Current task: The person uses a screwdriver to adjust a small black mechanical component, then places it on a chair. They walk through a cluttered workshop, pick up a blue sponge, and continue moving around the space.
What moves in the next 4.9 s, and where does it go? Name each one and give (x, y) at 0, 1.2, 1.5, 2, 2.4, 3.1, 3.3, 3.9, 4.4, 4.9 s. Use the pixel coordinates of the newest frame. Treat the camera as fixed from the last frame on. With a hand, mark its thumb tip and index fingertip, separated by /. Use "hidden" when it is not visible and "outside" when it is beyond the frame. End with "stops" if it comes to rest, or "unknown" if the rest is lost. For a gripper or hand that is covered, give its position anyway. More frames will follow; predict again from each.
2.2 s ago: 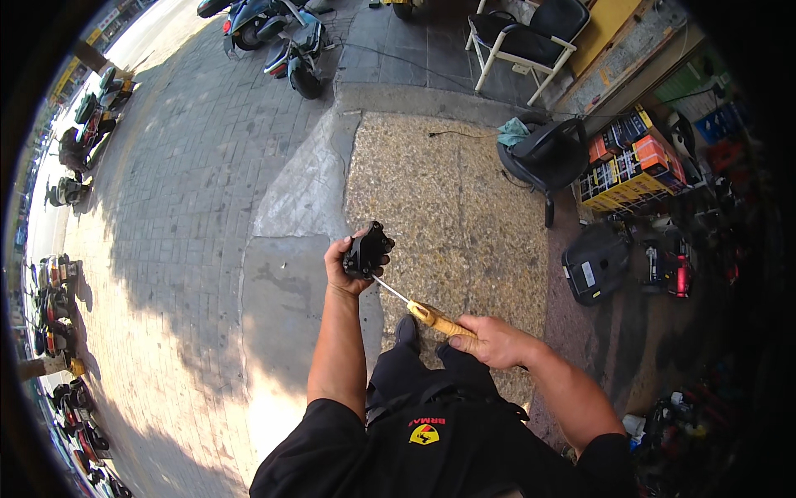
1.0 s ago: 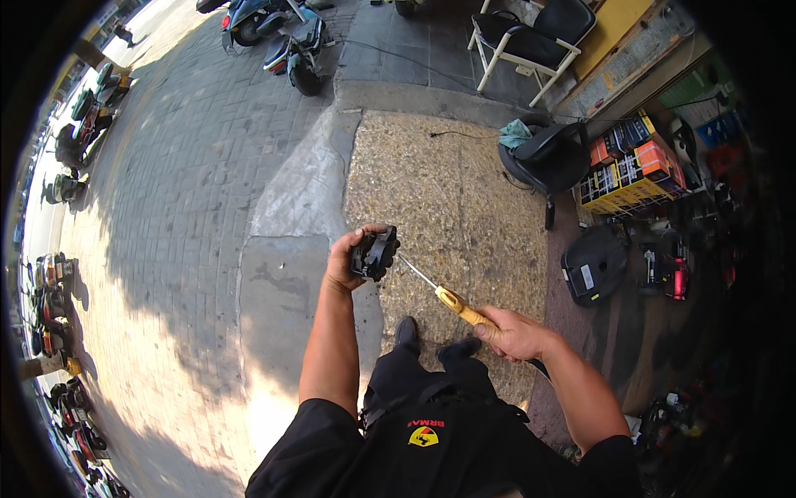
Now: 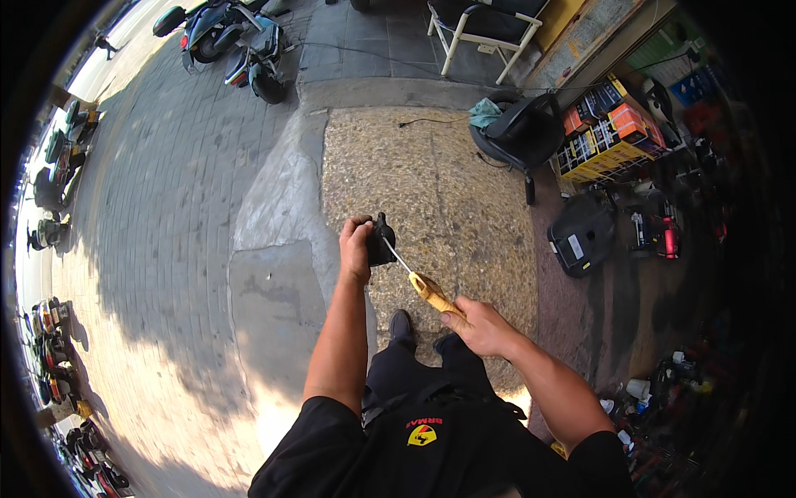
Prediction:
black brake caliper: (379, 242) (387, 232) (383, 230) (391, 226) (429, 224) (563, 260) (574, 249) (567, 354) (532, 414) (493, 423)
yellow air blow gun: (430, 293) (432, 312) (434, 313) (448, 313) (476, 318) (563, 346) (573, 356) (537, 400) (474, 465) (451, 455)
blue air hose: hidden hidden hidden hidden hidden (611, 447) (602, 453) outside outside outside
left hand: (368, 225)/(371, 217) (364, 217)/(375, 210) (359, 210)/(376, 211) (369, 209)/(388, 206) (399, 208)/(434, 204) (551, 236)/(566, 246) (575, 234)/(580, 233) (579, 349)/(574, 348) (524, 416)/(533, 406) (487, 420)/(495, 420)
right hand: (440, 317)/(455, 316) (445, 334)/(451, 314) (445, 337)/(460, 332) (457, 337)/(471, 332) (486, 347)/(490, 341) (563, 375)/(555, 371) (569, 381)/(558, 378) (512, 432)/(518, 426) (467, 470)/(466, 473) (445, 461)/(447, 460)

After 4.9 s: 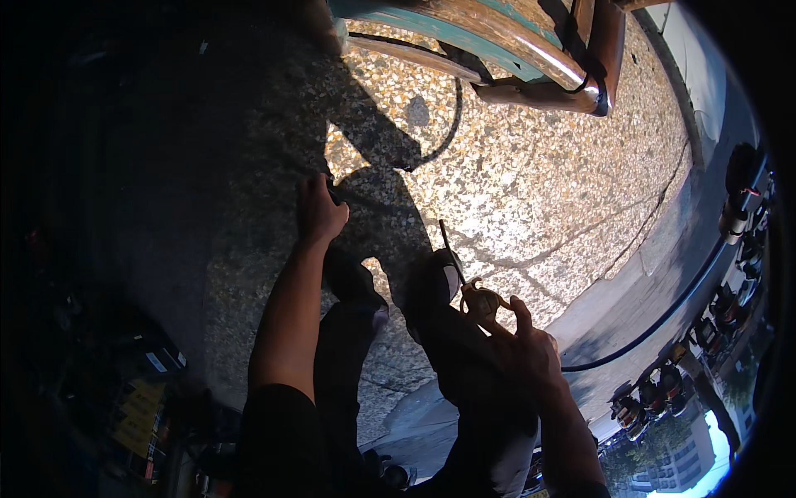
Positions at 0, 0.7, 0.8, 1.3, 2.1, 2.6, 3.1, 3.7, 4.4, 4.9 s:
black brake caliper: (332, 190) (315, 196) stops
yellow air blow gun: (481, 305) (469, 277) (456, 309) outside outside outside outside outside outside outside
blue air hose: (739, 199) (741, 179) (726, 140) hidden hidden hidden hidden hidden hidden hidden
small dark brake pads: hidden (392, 172) (373, 183) outside outside outside outside outside outside outside
left hand: (343, 205)/(324, 180) (399, 180)/(394, 171) (377, 186)/(376, 181) outside outside outside outside outside outside outside
right hand: (497, 343)/(497, 315) (490, 329)/(507, 276) (475, 357)/(494, 304) outside outside outside outside outside outside outside

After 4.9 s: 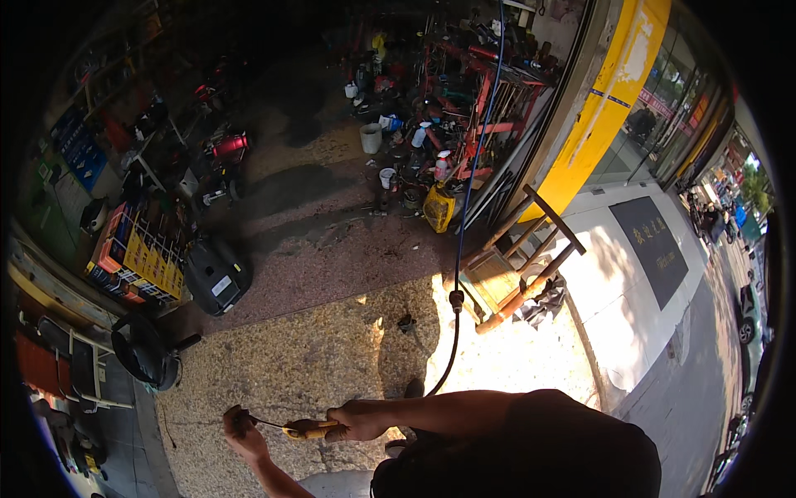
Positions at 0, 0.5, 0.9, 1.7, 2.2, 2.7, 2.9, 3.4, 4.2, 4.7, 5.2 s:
yellow air blow gun: (306, 430) (335, 348) (360, 292) (414, 233) (416, 188) (427, 171) (442, 161) (443, 147) (367, 153) (317, 196) (292, 238)
blue air hose: (456, 299) (465, 260) (464, 246) (466, 171) (488, 130) (495, 118) (512, 112) (511, 78) (491, 110) (407, 185) (377, 159)
small dark brake pads: (240, 418) (267, 308) (319, 241) (392, 175) (418, 147) (437, 84) (485, 61) hidden hidden hidden (229, 246)
left hand: (241, 417)/(239, 408) (263, 301)/(268, 309) (313, 236)/(313, 245) (393, 171)/(390, 176) (419, 142)/(418, 144) (440, 84)/(440, 87) (483, 62)/(482, 64) (490, 69)/(492, 69) (333, 121)/(331, 122) (265, 176)/(265, 178) (234, 245)/(231, 241)
right hand: (327, 442)/(338, 428) (353, 362)/(356, 352) (373, 307)/(379, 296) (415, 240)/(421, 244) (412, 190)/(417, 199) (423, 168)/(425, 183) (435, 155)/(434, 174) (436, 144)/(433, 159) (374, 155)/(371, 168) (325, 197)/(328, 206) (311, 241)/(313, 242)

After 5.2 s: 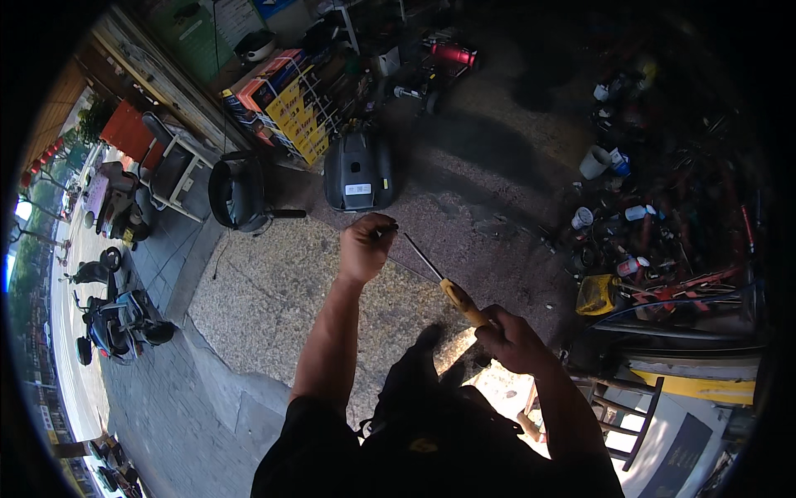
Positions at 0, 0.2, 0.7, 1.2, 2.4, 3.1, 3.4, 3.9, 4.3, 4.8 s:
yellow air blow gun: (460, 300) (445, 325) (400, 349) (376, 354) (361, 359) (227, 360) (210, 397) (335, 341) (345, 307) (465, 238)
blue air hose: (609, 317) (590, 345) (550, 398) (514, 413) (559, 413) (520, 297) (718, 271) (600, 329) (671, 322) (686, 237)
small dark brake pads: (384, 230) (367, 262) (333, 290) (314, 294) (346, 322) hidden hidden hidden hidden hidden
left hand: (391, 233)/(391, 226) (377, 263)/(375, 257) (338, 291)/(336, 286) (321, 297)/(321, 291) (347, 313)/(346, 326) (193, 326)/(199, 336) (173, 370)/(179, 380) (308, 300)/(312, 310) (324, 256)/(327, 261) (465, 201)/(457, 210)
right hand: (476, 331)/(477, 322) (462, 355)/(468, 346) (417, 379)/(428, 370) (390, 384)/(402, 370) (369, 386)/(393, 362) (755, 264)/(749, 261) (765, 213)/(757, 211) (656, 302)/(648, 308) (738, 276)/(734, 278) (753, 261)/(760, 263)

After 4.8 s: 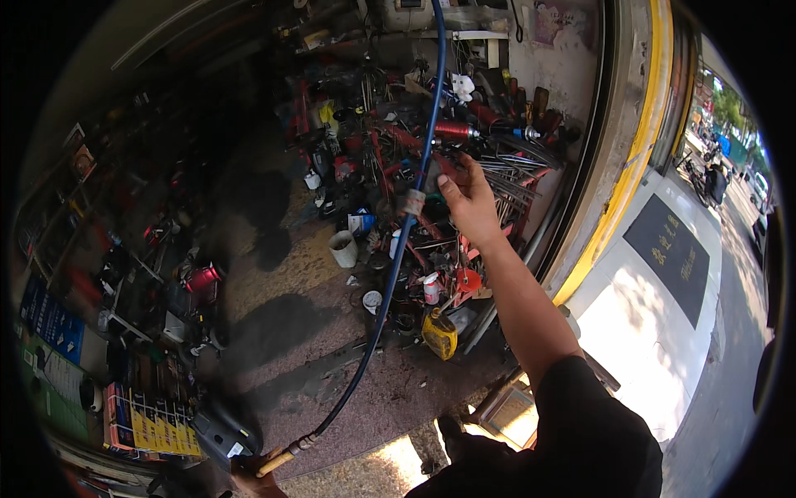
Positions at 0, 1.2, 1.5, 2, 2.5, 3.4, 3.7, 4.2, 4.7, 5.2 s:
black brake caliper: (428, 465) (428, 465) (428, 465) (428, 465) (428, 465) (428, 465) (428, 465) (428, 465) (433, 466) (404, 462)
yellow air blow gun: (264, 468) (306, 240) (332, 267) (316, 317) (436, 181) hidden hidden hidden hidden hidden
blue air hose: (400, 249) (434, 122) (421, 112) (448, 119) hidden hidden hidden hidden hidden hidden
small dark brake pads: hidden hidden hidden hidden (310, 344) (328, 361) (346, 404) (412, 444) (440, 451) (419, 449)
left hand: (238, 452)/(243, 458) (268, 241)/(273, 241) (307, 271)/(311, 271) (292, 318)/(296, 318) (297, 334)/(302, 333) (302, 361)/(326, 345) (322, 402)/(344, 386) (393, 478)/(394, 481) (442, 473)/(431, 468) (404, 464)/(410, 458)
right hand: (441, 181)/(458, 159) (369, 217)/(368, 199) (369, 242)/(370, 231) (385, 271)/(379, 251) (468, 197)/(463, 189) (470, 140)/(472, 129) (355, 402)/(341, 396) (414, 445)/(410, 444) (442, 451)/(438, 449) (424, 451)/(419, 449)

